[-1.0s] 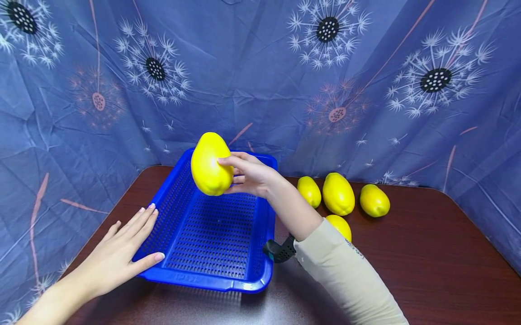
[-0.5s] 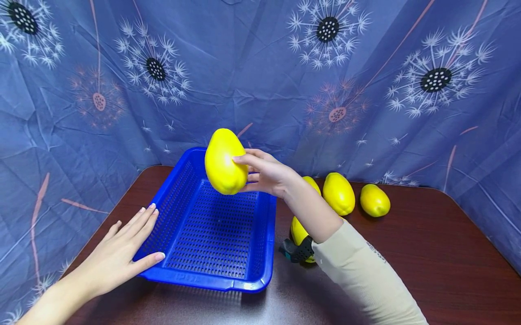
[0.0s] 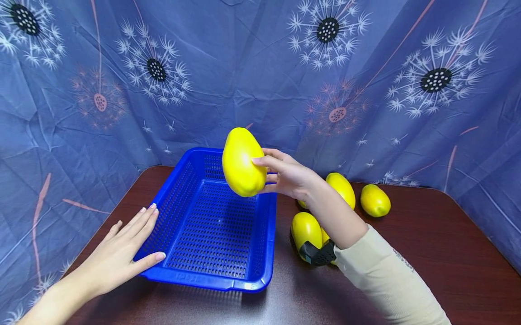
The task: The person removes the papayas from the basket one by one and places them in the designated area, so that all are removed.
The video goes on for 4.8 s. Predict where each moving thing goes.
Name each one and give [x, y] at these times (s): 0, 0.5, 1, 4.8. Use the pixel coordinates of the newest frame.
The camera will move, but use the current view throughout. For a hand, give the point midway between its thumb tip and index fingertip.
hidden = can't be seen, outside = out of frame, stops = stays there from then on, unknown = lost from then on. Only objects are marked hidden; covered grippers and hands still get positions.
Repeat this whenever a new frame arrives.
large yellow papaya: [243, 162] [270, 163] [297, 168] [379, 245]
right hand: [259, 155] [286, 156] [313, 161] [399, 243]

